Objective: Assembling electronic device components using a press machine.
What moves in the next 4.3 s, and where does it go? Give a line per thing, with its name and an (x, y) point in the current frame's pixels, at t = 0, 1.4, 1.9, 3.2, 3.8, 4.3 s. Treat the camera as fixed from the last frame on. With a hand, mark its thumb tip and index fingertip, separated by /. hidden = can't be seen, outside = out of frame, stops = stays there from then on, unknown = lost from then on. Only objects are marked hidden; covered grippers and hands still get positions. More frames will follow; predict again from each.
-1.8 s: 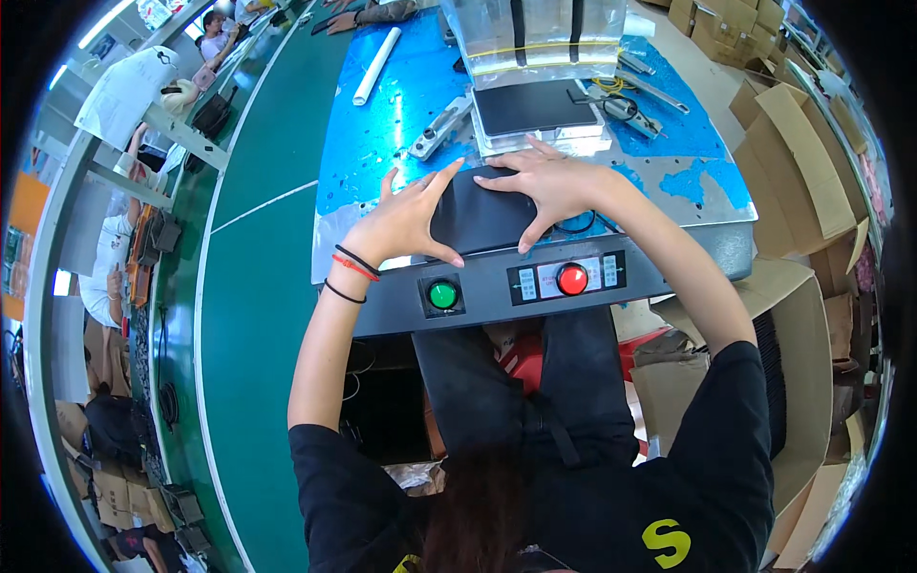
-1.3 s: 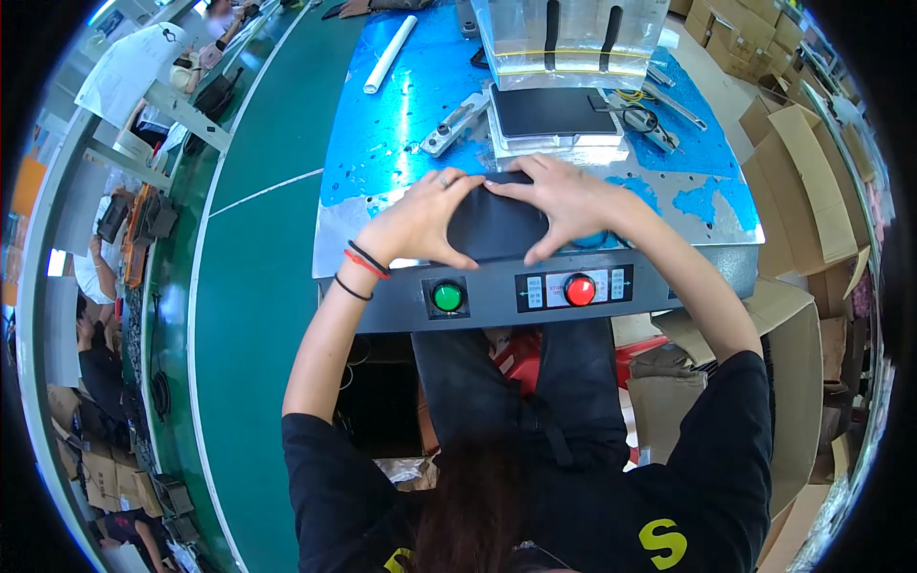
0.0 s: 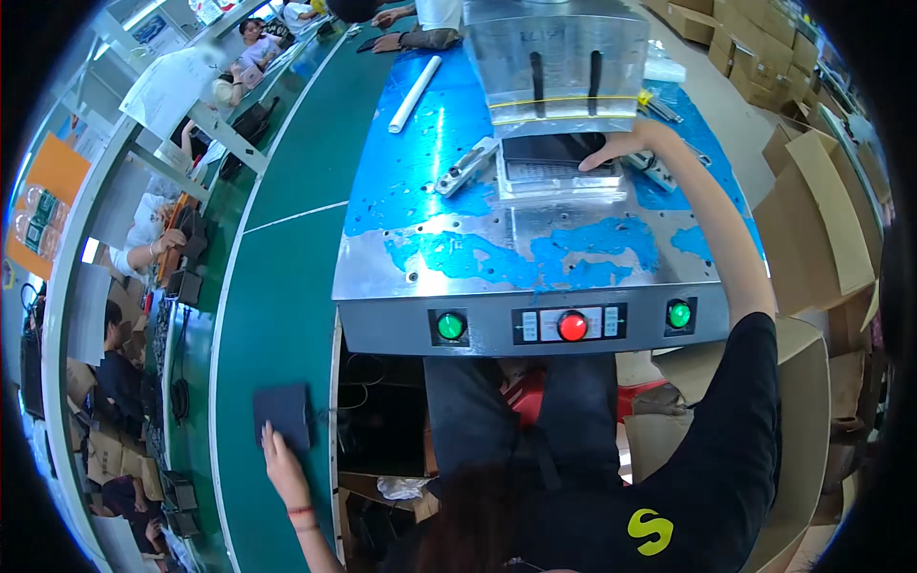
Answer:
black flat device with cable: (282, 415) (262, 537) stops
left hand: (281, 446)/(277, 431) (408, 340)/(391, 292) (345, 423)/(307, 396) (345, 403)/(311, 379) stops
right hand: (588, 173)/(577, 121) (679, 323)/(688, 250) (698, 306)/(702, 261) (784, 381)/(784, 376) (708, 413)/(709, 393) (720, 412)/(717, 399)

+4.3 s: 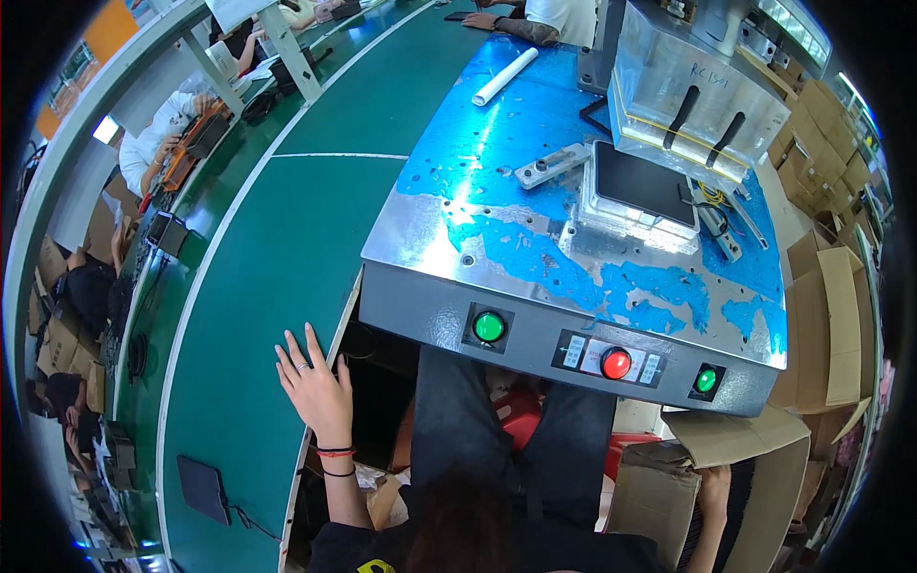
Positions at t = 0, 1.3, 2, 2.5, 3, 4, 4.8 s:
black flat device with cable: (643, 183) (642, 198) (206, 421) (196, 505) (191, 508) (191, 508) hidden
black plastic cover: hidden (694, 553) (691, 492) (688, 489) (548, 359) (557, 310) (705, 385)
black device base with cable: hidden hidden hidden hidden hidden (326, 154) (458, 195)
left hand: (330, 358)/(303, 327) (611, 217)/(631, 198) (202, 448)/(198, 409) (194, 528)/(192, 508) (409, 404)/(419, 322) (331, 211)/(305, 135) (456, 240)/(490, 133)
right hand: (698, 474)/(699, 460) (730, 475)/(708, 494) (707, 401)/(690, 428) (706, 407)/(690, 424) (624, 314)/(584, 308) (582, 438)/(540, 321) outside/(662, 511)

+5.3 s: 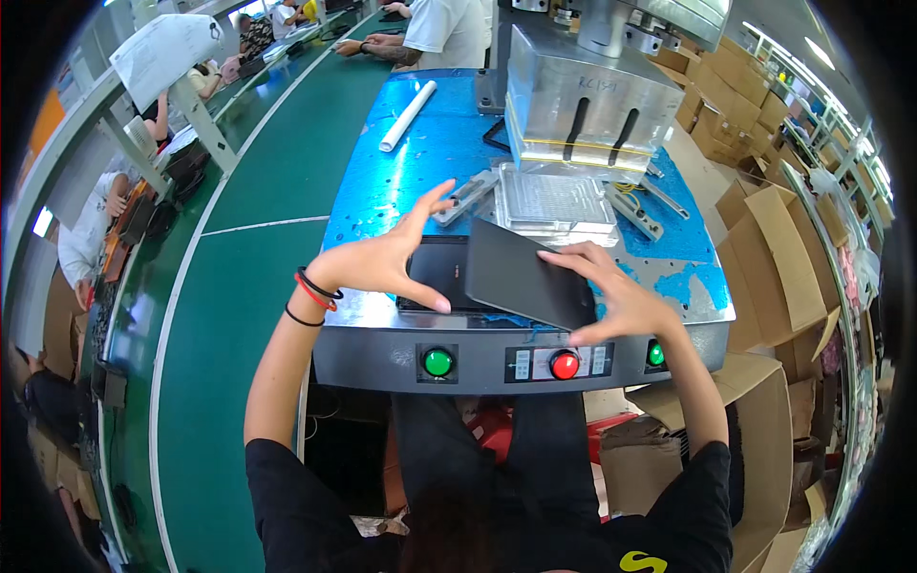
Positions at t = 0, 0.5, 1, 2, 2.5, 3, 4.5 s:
black plastic cover: (527, 275) (459, 274) (456, 273) (602, 197) (559, 197) stops
left hand: (445, 316)/(452, 187) (420, 315)/(435, 229) (414, 318)/(428, 235) (603, 225)/(591, 160) (529, 231)/(524, 185) (428, 362)/(439, 296) (404, 366)/(410, 319)
right hand: (570, 357)/(545, 254) (491, 325)/(478, 249) (484, 327)/(471, 253) (626, 213)/(622, 183) (575, 248)/(582, 203) (658, 364)/(662, 297) (670, 445)/(668, 433)

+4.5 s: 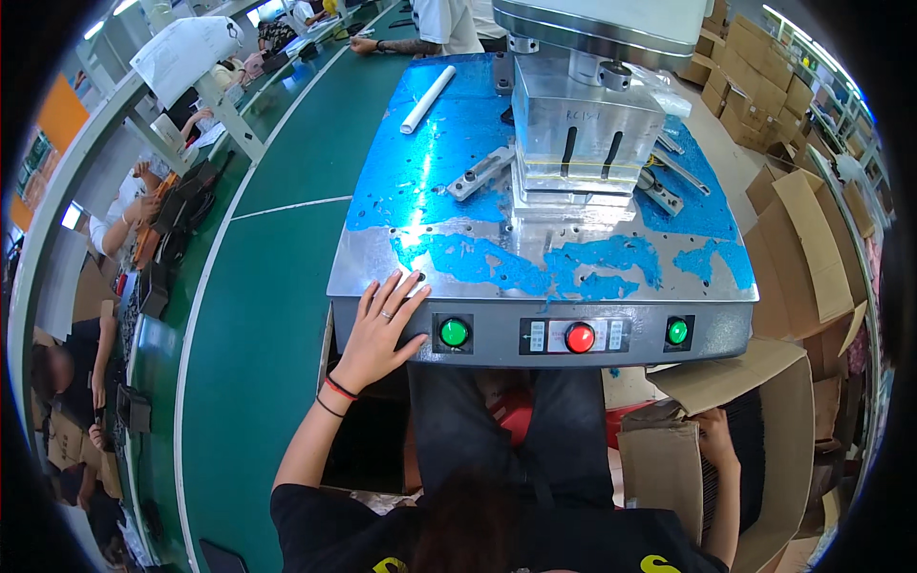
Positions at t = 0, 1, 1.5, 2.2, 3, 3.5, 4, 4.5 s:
black plastic cover: (572, 171) (572, 171) (572, 171) (578, 167) (248, 468) (219, 527) stops
black plastic cover: hidden (464, 317) (653, 262) (681, 271) (692, 277) (703, 276) (611, 237) (390, 220)
left hand: (422, 338)/(428, 291) (422, 319)/(405, 273) (569, 222)/(571, 201) (556, 178)/(567, 160) (242, 491)/(230, 461) (222, 544)/(209, 529) (283, 391)/(264, 374) (311, 252)/(324, 254)
right hand: (691, 433)/(689, 421) (536, 343)/(562, 260) (632, 326)/(654, 223) (695, 294)/(658, 243) (700, 310)/(670, 265) (719, 304)/(693, 269) (648, 264)/(587, 221) (418, 175)/(369, 228)

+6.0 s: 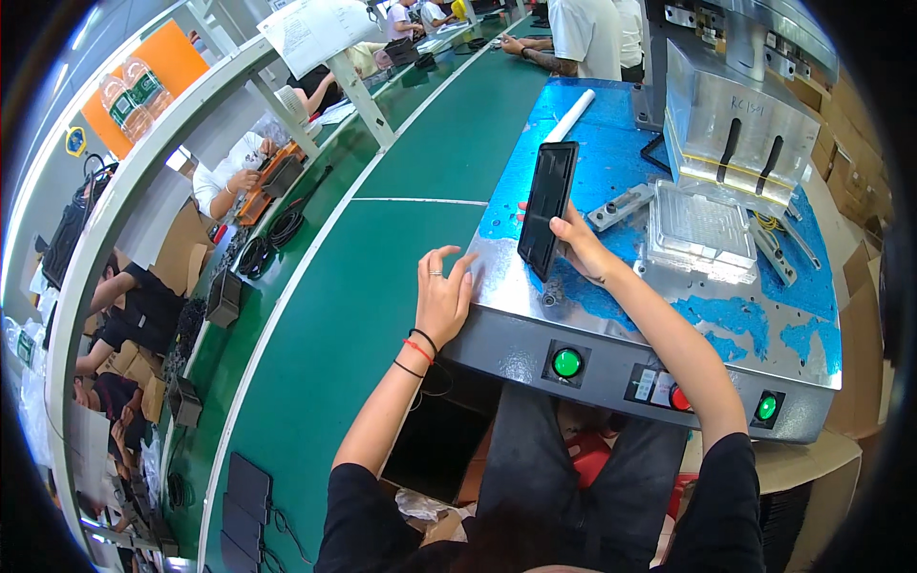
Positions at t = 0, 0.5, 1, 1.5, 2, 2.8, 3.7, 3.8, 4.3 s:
black plastic cover: (547, 208) (542, 217) (543, 216) (542, 212) (542, 211) (543, 211) (502, 237) (506, 238) (535, 205)
left hand: (469, 278)/(474, 258) (515, 311)/(516, 278) (510, 307)/(518, 275) (511, 306)/(522, 273) (511, 306)/(523, 272) (513, 306)/(524, 272) (510, 308)/(508, 292) (511, 308)/(508, 291) (512, 306)/(518, 267)
right hand: (546, 218)/(539, 184) (533, 241)/(543, 182) (539, 226)/(544, 185) (543, 219)/(540, 186) (546, 215)/(535, 190) (550, 214)/(535, 191) (517, 316)/(509, 207) (517, 315)/(510, 206) (527, 249)/(534, 191)

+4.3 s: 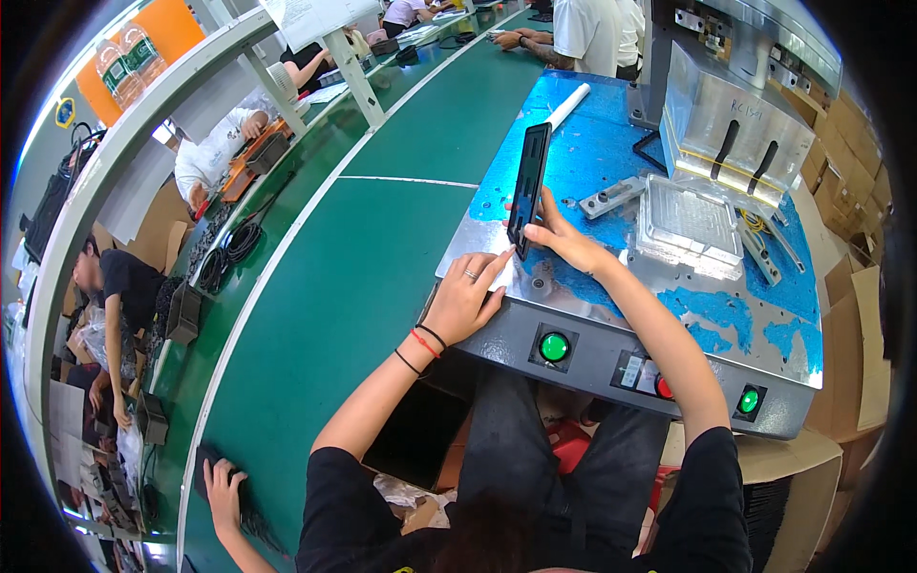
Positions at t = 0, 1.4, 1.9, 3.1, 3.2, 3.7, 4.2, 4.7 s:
black plastic cover: (529, 189) (530, 184) (533, 186) (547, 176) (546, 175) (524, 174) (490, 206) (490, 211)
left hand: (500, 288)/(509, 249) (500, 289)/(515, 249) (498, 289)/(510, 248) (534, 364)/(553, 354) (555, 430)/(583, 414) (543, 522)/(595, 472) (529, 514)/(603, 455) (520, 491)/(609, 500)
right hand: (519, 231)/(527, 176) (553, 184)/(506, 193) (570, 172)/(504, 196) (600, 160)/(514, 176) (599, 162)/(516, 176) (531, 232)/(533, 159) (519, 266)/(506, 195) (517, 270)/(505, 200)

